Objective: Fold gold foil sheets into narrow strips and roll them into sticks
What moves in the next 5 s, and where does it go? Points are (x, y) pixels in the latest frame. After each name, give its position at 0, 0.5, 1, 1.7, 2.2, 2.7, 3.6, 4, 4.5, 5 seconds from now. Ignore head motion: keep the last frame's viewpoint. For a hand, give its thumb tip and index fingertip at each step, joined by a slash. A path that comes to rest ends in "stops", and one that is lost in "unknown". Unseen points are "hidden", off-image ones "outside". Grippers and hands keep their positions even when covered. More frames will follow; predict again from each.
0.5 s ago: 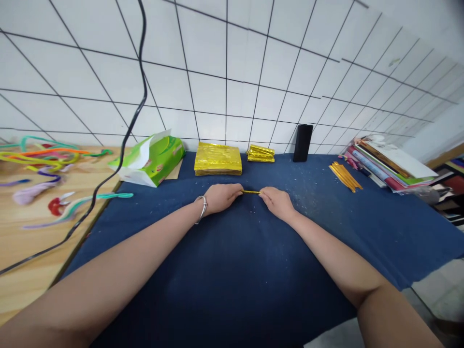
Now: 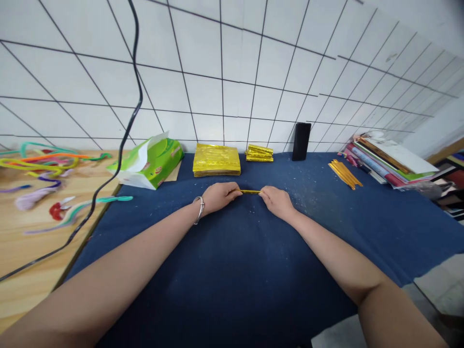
folded gold foil strip: (250, 191) (251, 189) (250, 187) (249, 192) (250, 189) (252, 206) (254, 206) (251, 205) (250, 200) (249, 198)
left hand: (241, 192)/(239, 195) (239, 191)/(237, 192) (237, 188)/(237, 190) (235, 191)/(233, 194) (234, 190)/(232, 193) (245, 206)/(246, 208) (248, 209)/(246, 208) (243, 208)/(242, 208) (236, 202)/(241, 201) (239, 200)/(233, 199)
right hand: (262, 193)/(264, 196) (263, 192)/(263, 194) (266, 191)/(265, 192) (265, 197)/(268, 201) (265, 195)/(271, 199) (256, 206)/(257, 208) (255, 207)/(259, 209) (256, 208)/(260, 208) (262, 204)/(258, 204) (260, 204)/(265, 202)

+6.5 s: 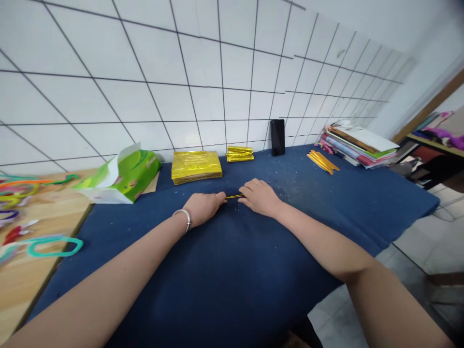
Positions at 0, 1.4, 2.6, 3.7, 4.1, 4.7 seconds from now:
folded gold foil strip: (233, 196) (229, 186) (215, 184) (223, 196) (222, 192) (223, 189)
left hand: (227, 202)/(221, 203) (221, 188)/(223, 188) (200, 182)/(200, 185) (221, 199)/(219, 201) (209, 197)/(219, 194) (213, 193)/(207, 196)
right hand: (240, 201)/(244, 194) (239, 189)/(236, 188) (233, 189)/(238, 192) (228, 198)/(229, 200) (236, 192)/(229, 193) (235, 190)/(241, 189)

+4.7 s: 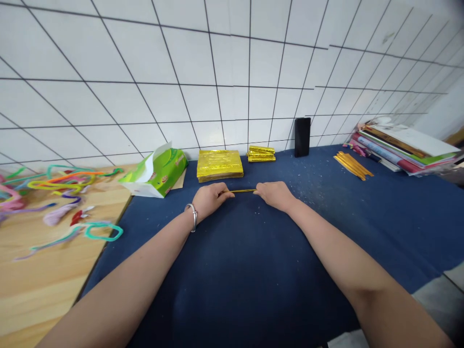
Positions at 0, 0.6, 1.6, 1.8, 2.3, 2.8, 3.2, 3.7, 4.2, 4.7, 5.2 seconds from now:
left hand: (234, 194)/(228, 196) (236, 196)/(235, 194) (237, 202)/(238, 202) (234, 199)/(236, 199) (228, 195)/(238, 191) (232, 190)/(231, 191) (239, 196)/(240, 196) (227, 187)/(229, 188) (228, 188)/(224, 193) (238, 194)/(237, 190) (235, 198)/(237, 199)
right hand: (255, 192)/(261, 192) (253, 196)/(259, 195) (250, 201)/(250, 202) (256, 196)/(252, 198) (259, 193)/(253, 191) (259, 190)/(260, 190) (248, 198)/(247, 197) (262, 190)/(254, 187) (260, 188)/(261, 189) (254, 195)/(259, 195) (248, 197)/(250, 194)

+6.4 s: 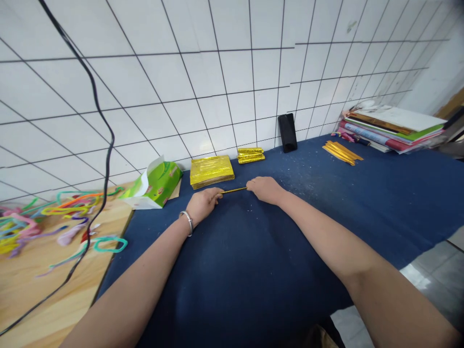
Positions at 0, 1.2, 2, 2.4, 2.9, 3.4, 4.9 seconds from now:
folded gold foil strip: (233, 189) (235, 192) (231, 198) (234, 195) (233, 189) (245, 180) (232, 179)
left hand: (219, 195)/(224, 193) (226, 200)/(220, 204) (222, 192)/(219, 192) (225, 200)/(231, 197) (221, 195)/(222, 194) (237, 195)/(228, 199) (235, 181)/(239, 176)
right hand: (251, 189)/(252, 190) (248, 190)/(251, 188) (245, 194)/(247, 195) (244, 194)/(246, 194) (246, 189)/(252, 188) (245, 180)/(251, 186) (240, 187)/(243, 191)

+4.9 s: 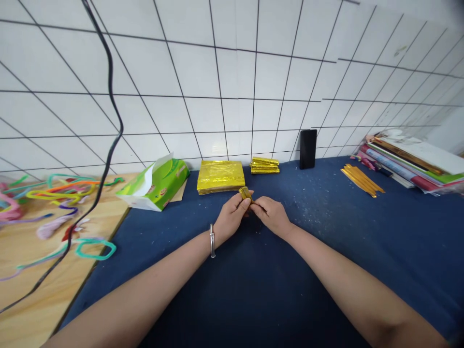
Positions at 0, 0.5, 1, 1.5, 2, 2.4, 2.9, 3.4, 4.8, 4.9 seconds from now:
left hand: (250, 200)/(254, 194) (246, 198)/(241, 180) (251, 203)/(247, 186) (252, 206)/(246, 187) (252, 207)/(245, 189) stops
right hand: (253, 206)/(255, 211) (254, 207)/(256, 197) (259, 207)/(256, 197) (257, 208)/(253, 195) (258, 208)/(252, 196) (257, 208)/(250, 197) (257, 207)/(251, 196) (261, 210)/(254, 193) (262, 204)/(255, 191) (262, 204)/(255, 191)

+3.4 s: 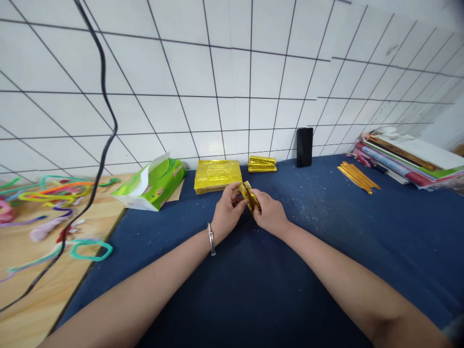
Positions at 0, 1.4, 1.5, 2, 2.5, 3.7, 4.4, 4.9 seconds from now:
left hand: (247, 201)/(243, 185) (247, 198)/(240, 185) (246, 198)/(239, 186) (246, 197)/(238, 187) (246, 197)/(238, 188) (243, 194)/(237, 188) stops

